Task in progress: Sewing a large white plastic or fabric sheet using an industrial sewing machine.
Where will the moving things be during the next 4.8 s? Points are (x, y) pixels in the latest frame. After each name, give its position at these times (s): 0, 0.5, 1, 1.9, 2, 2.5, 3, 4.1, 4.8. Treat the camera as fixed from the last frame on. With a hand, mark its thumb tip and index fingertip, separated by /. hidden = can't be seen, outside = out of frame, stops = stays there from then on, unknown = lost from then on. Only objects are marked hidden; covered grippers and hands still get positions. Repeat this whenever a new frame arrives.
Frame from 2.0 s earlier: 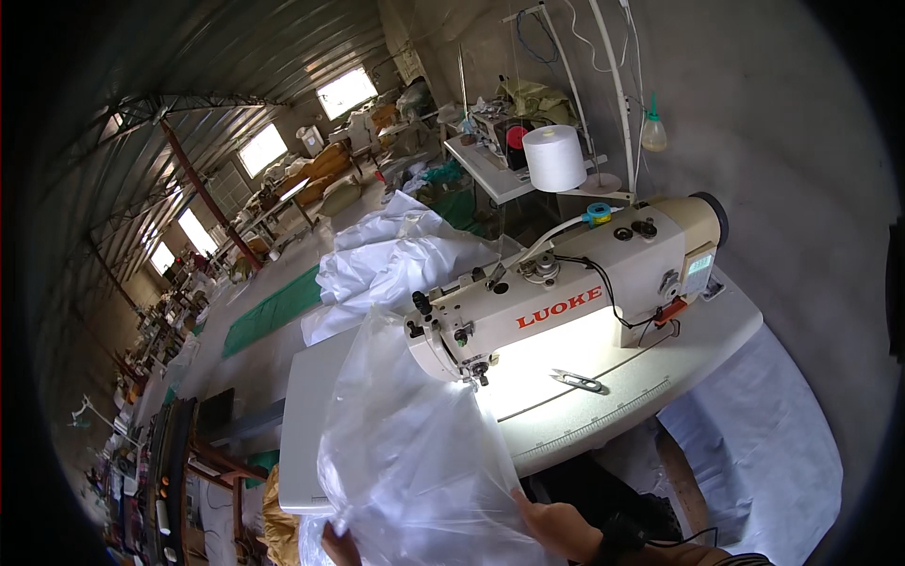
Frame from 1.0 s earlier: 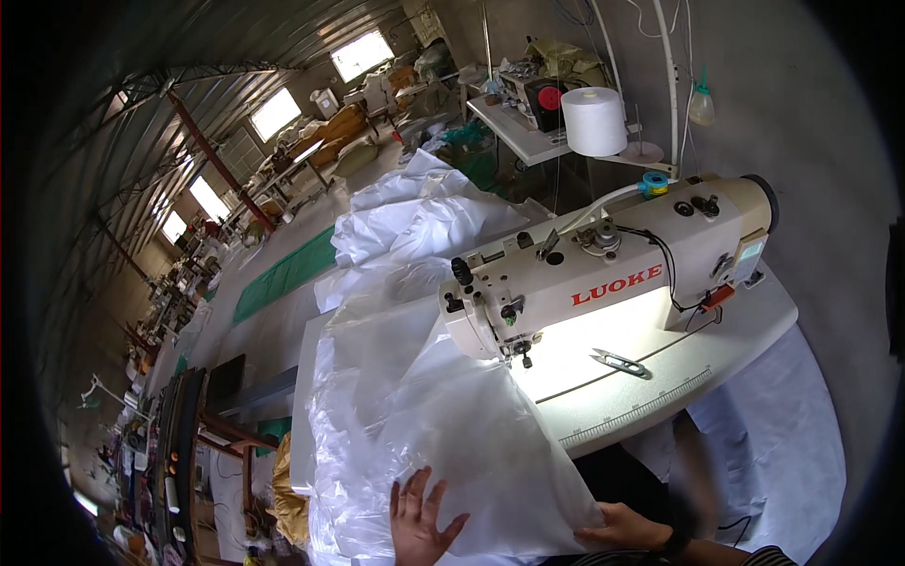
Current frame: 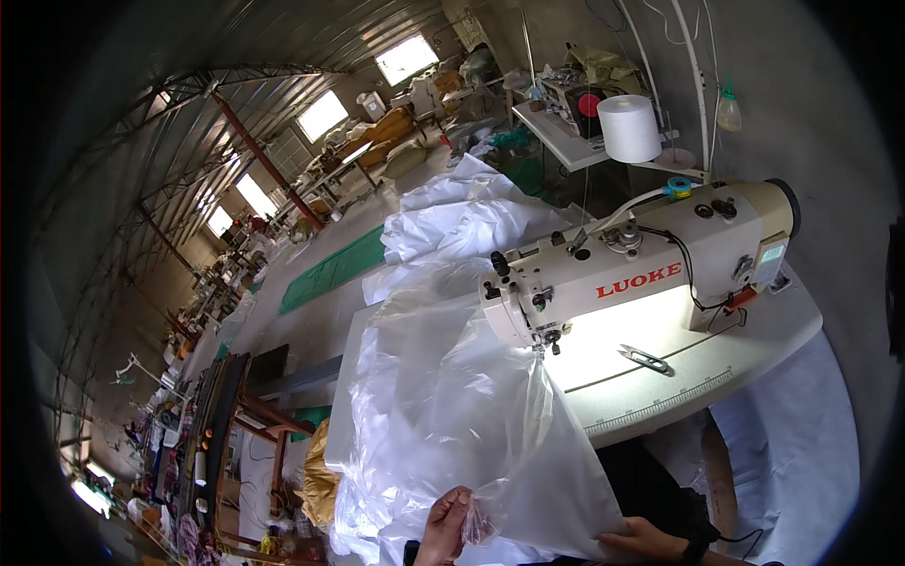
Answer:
large translucent white plastic sheet: (452, 424) (459, 424) (471, 420) (457, 413) (452, 418) (462, 420) (463, 421) (422, 389) (422, 389)
left hand: (461, 497)/(480, 505) (572, 541)/(572, 533) (469, 481)/(447, 465) (494, 488)/(485, 465) (517, 507)/(512, 489) (604, 528)/(604, 525) (561, 551)/(564, 543) (347, 410)/(343, 406) (440, 442)/(428, 414)
right hand: (605, 545)/(597, 537) (607, 532)/(605, 523) (614, 501)/(608, 470) (591, 502)/(590, 483) (595, 515)/(590, 507) (632, 501)/(620, 493) (637, 477)/(633, 456) (563, 408)/(556, 385) (561, 412)/(560, 395)

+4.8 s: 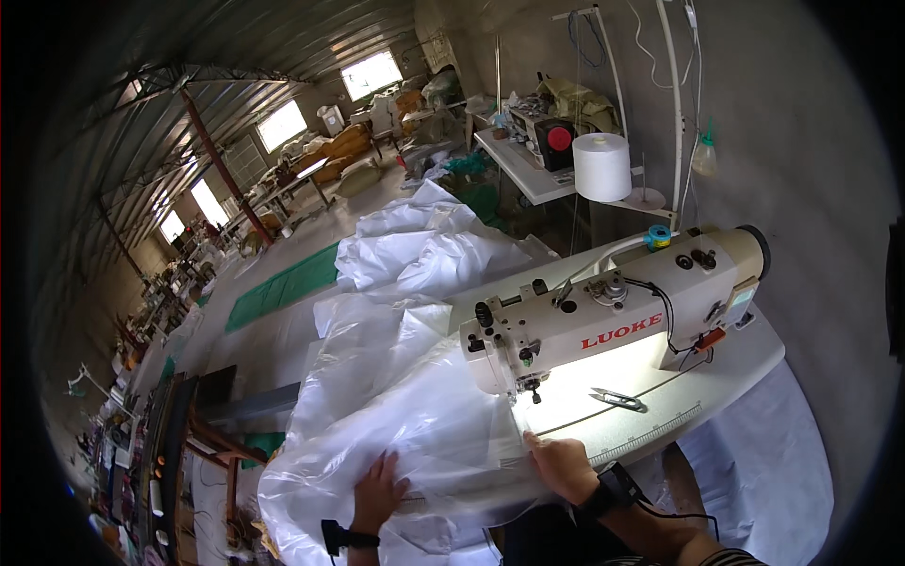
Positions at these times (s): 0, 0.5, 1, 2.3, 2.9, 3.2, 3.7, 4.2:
large translucent white plastic sheet: (389, 432) (385, 424) (383, 428) (381, 425) (384, 422) (382, 424) (385, 422) (369, 417)
left hand: (410, 484)/(395, 456) (443, 463)/(435, 437) (515, 453)/(512, 434) (511, 417)/(508, 412) (518, 430)/(521, 423) (516, 441)/(521, 428) (504, 449)/(515, 430) (484, 406)/(487, 394)
right hand: (535, 452)/(531, 434) (531, 445)/(530, 434) (531, 429)/(535, 431) (528, 422)/(537, 417) (526, 425)/(533, 420) (531, 428)/(536, 426) (530, 442)/(530, 436) (613, 413)/(625, 396)

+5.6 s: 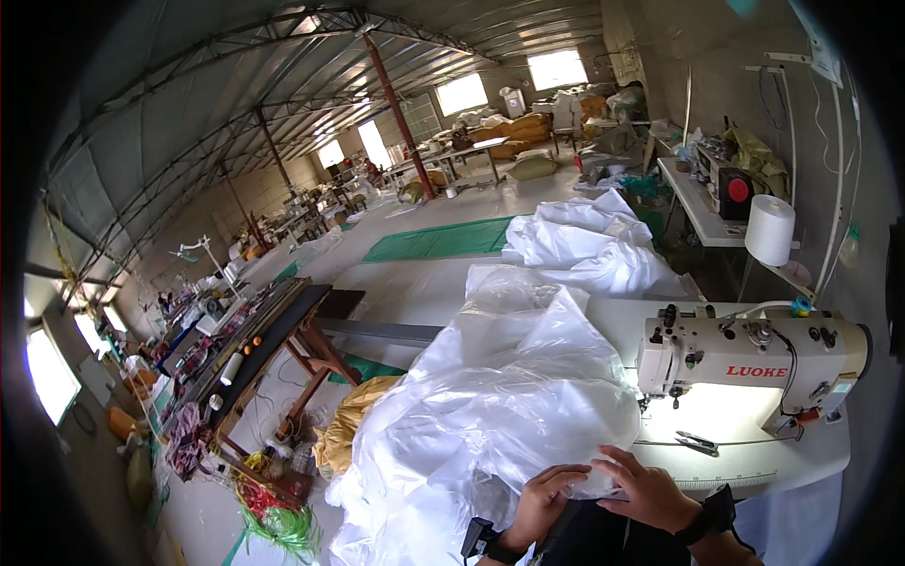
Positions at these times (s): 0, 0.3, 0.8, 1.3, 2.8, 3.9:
large translucent white plastic sheet: (488, 410) (469, 393) (427, 397) (460, 362) (443, 383) (349, 364)
left hand: (566, 492)/(584, 476) (480, 485)/(469, 465) (416, 508)/(388, 491) (409, 524)/(374, 515) (375, 454)/(367, 444) (371, 542)/(381, 533)
right hand: (614, 493)/(606, 469) (717, 256)/(700, 231) (679, 82)/(660, 69) (665, 79)/(653, 76) (654, 82)/(643, 79) (560, 166)/(552, 157)

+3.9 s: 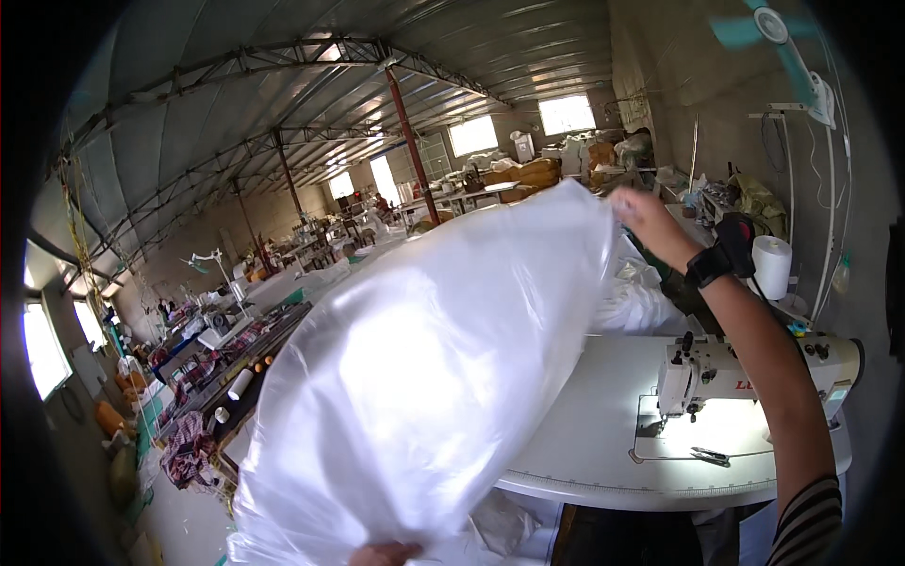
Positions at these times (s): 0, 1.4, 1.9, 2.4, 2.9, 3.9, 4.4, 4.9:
large translucent white plastic sheet: (417, 375) (525, 441) (517, 456) (555, 464) stops
left hand: (405, 556)/(415, 547) (620, 401)/(619, 377) (629, 382)/(636, 372) (699, 424)/(707, 415) (729, 453)/(739, 449) (728, 490)/(737, 481) (741, 563)/(751, 545) outside
right hand: (613, 212)/(605, 203) outside/(625, 558) (672, 519)/(676, 500) (633, 531)/(638, 515) (640, 565)/(636, 551) (649, 560)/(650, 546) (785, 462)/(780, 453) (776, 470)/(775, 461)

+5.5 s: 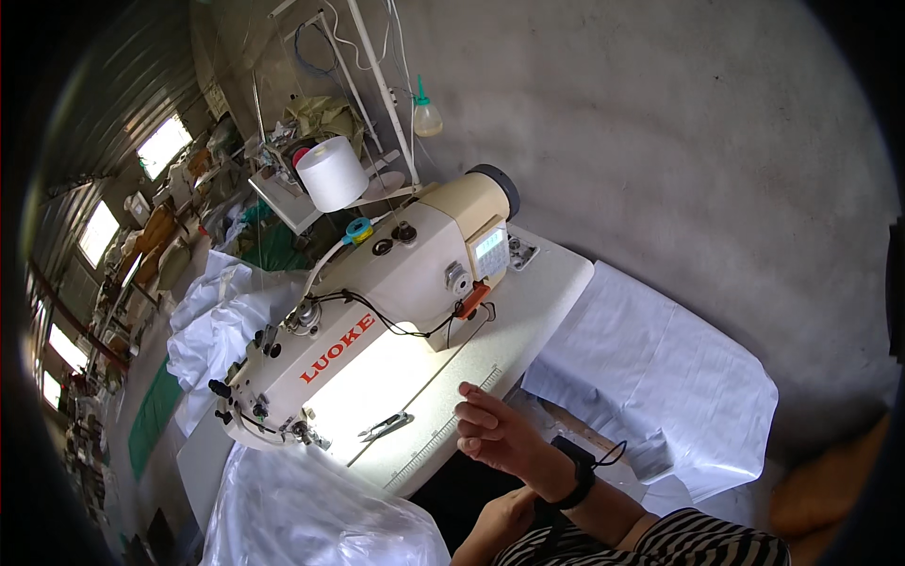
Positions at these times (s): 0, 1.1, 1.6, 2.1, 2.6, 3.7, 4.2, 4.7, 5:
left hand: (535, 510)/(539, 497) (549, 505)/(543, 490) (568, 502)/(561, 500) (550, 498)/(553, 487) (550, 494)/(557, 494) (571, 490)/(577, 489) (584, 495)/(583, 487) (578, 485)/(575, 481) (589, 485)/(584, 478)
right hand: (476, 391)/(463, 384) (538, 342)/(535, 327) (522, 356)/(507, 354) (555, 342)/(564, 329) (587, 335)/(594, 324) (605, 334)/(610, 319) (604, 336)/(608, 323) (625, 331)/(631, 318) (627, 334)/(628, 318)

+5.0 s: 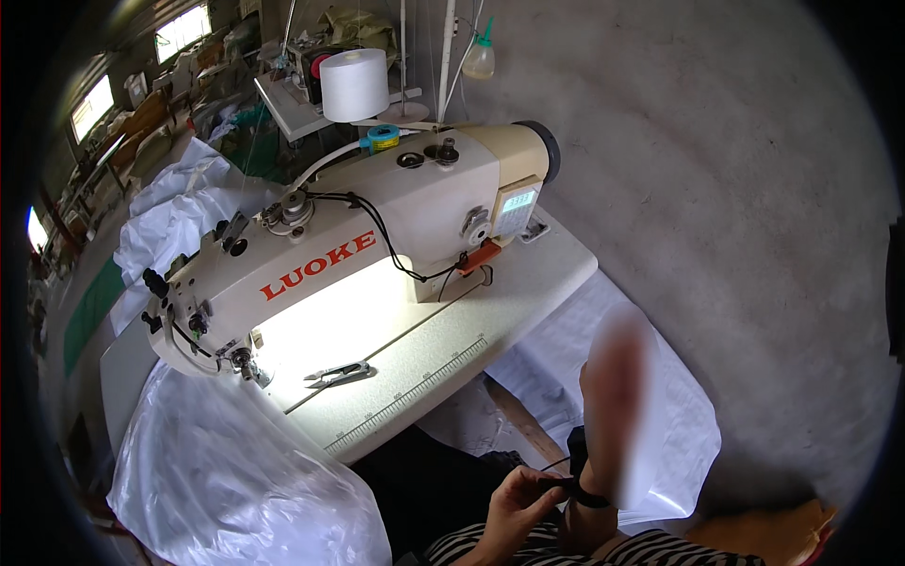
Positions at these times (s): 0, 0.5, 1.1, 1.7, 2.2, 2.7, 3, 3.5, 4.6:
left hand: (557, 489)/(552, 480) (561, 490)/(553, 472) (561, 494)/(563, 474) (544, 497)/(542, 472) (529, 476)/(524, 453) (442, 390)/(439, 370) (492, 402)/(494, 383) (526, 430)/(531, 414) (194, 448)/(179, 434)
right hand: (642, 340)/(648, 325) (632, 338)/(640, 325) (650, 338)/(663, 327) (472, 394)/(474, 387) (443, 391)/(437, 378) (424, 552)/(410, 548) (417, 551)/(400, 547) (428, 553)/(409, 549) (344, 533)/(335, 523)

